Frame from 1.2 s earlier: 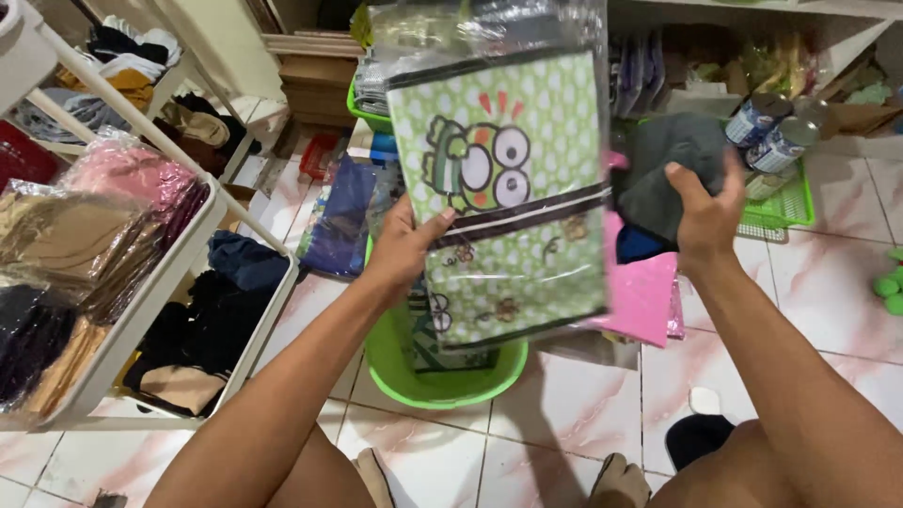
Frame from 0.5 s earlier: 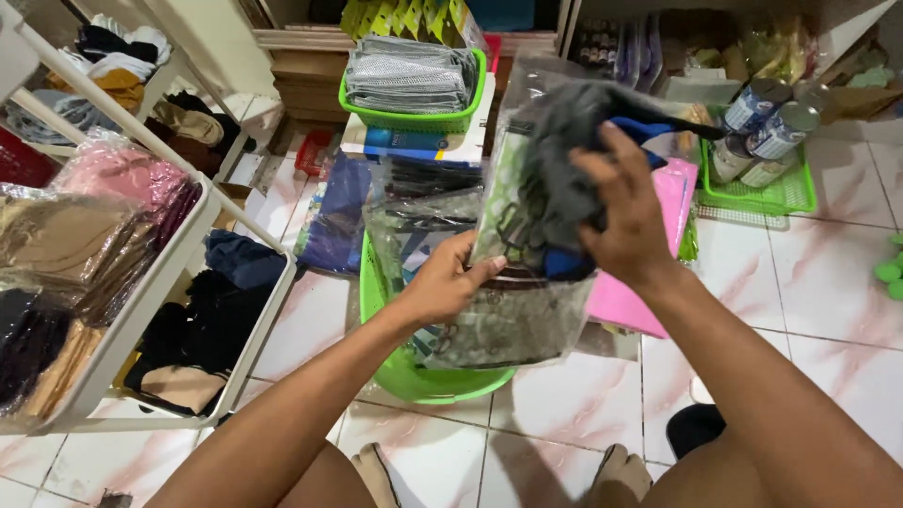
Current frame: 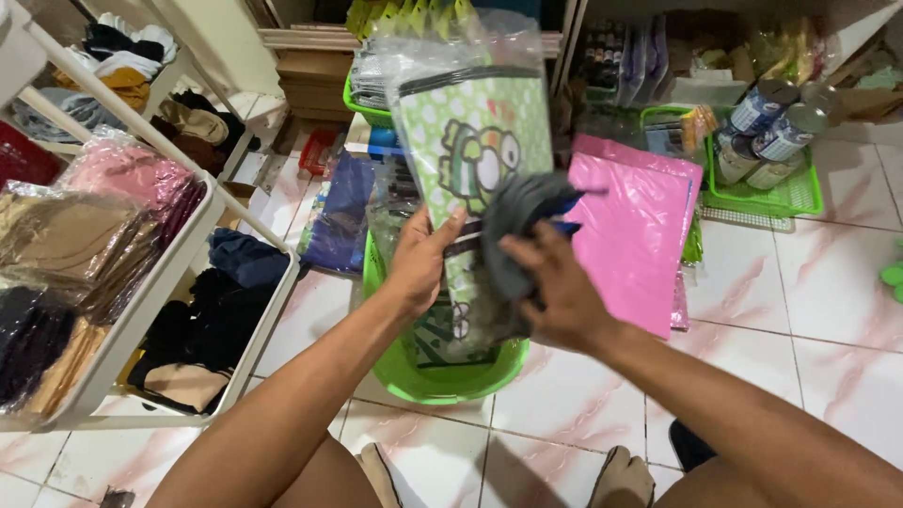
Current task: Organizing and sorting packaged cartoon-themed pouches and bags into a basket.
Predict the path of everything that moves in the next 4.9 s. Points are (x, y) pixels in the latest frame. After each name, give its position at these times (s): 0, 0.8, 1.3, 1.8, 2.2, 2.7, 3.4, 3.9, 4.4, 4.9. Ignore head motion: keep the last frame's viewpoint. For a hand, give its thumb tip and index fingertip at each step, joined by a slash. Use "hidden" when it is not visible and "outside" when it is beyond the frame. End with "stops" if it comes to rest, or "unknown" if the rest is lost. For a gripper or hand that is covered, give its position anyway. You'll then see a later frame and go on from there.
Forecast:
green frog-print pouch in clear plastic: (477, 205) (399, 162) (447, 162) (546, 151) (549, 177) (490, 222) (570, 266) (521, 280) (526, 295) (519, 297)
dark gray cloth with blue trim: (525, 237) (582, 265) (542, 419) stops
left hand: (459, 212)/(466, 198) (353, 184)/(355, 169) (409, 204)/(413, 200) (388, 195)/(392, 188) (407, 209)/(405, 197) (432, 223)/(441, 208) (471, 244)/(448, 187) (455, 219)/(462, 209) (447, 210)/(449, 225) (437, 203)/(447, 189)
right hand: (523, 300)/(512, 243) (594, 273)/(567, 242) (549, 240)/(553, 228) (663, 175)/(687, 142) (664, 179)/(681, 151) (581, 220)/(596, 178) (644, 161)/(655, 147) (609, 201)/(605, 183) (608, 182)/(601, 187) (595, 193)/(587, 179)

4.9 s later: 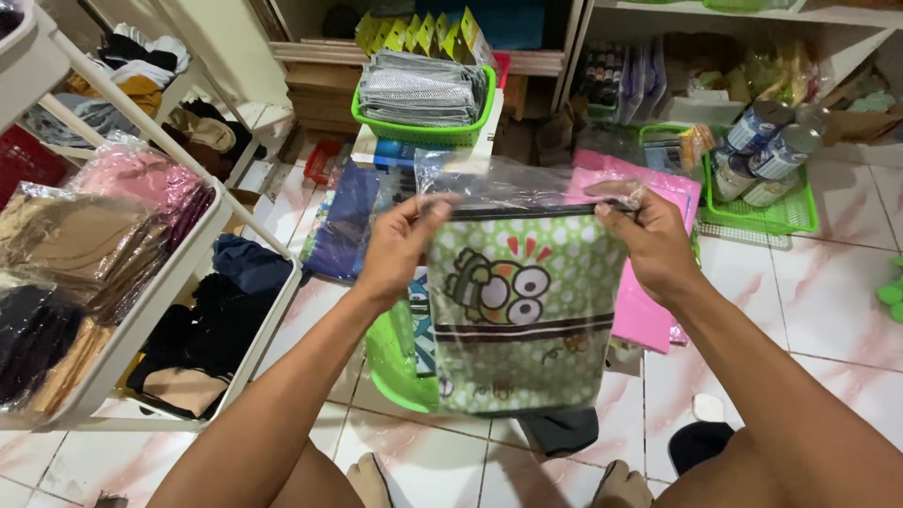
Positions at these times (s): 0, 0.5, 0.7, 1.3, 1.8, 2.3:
green frog-print pouch in clear plastic: (523, 308) (533, 323) (537, 324) (546, 273) (530, 295) (511, 275)
left hand: (446, 214)/(456, 201) (450, 219)/(470, 202) (442, 221)/(459, 208) (477, 224)/(479, 195) (495, 274)/(492, 254) (475, 254)/(467, 230)
right hand: (600, 209)/(592, 195) (633, 197)/(632, 197) (653, 182)/(651, 211) (632, 209)/(630, 226) (589, 207)/(584, 182) (603, 203)/(603, 169)

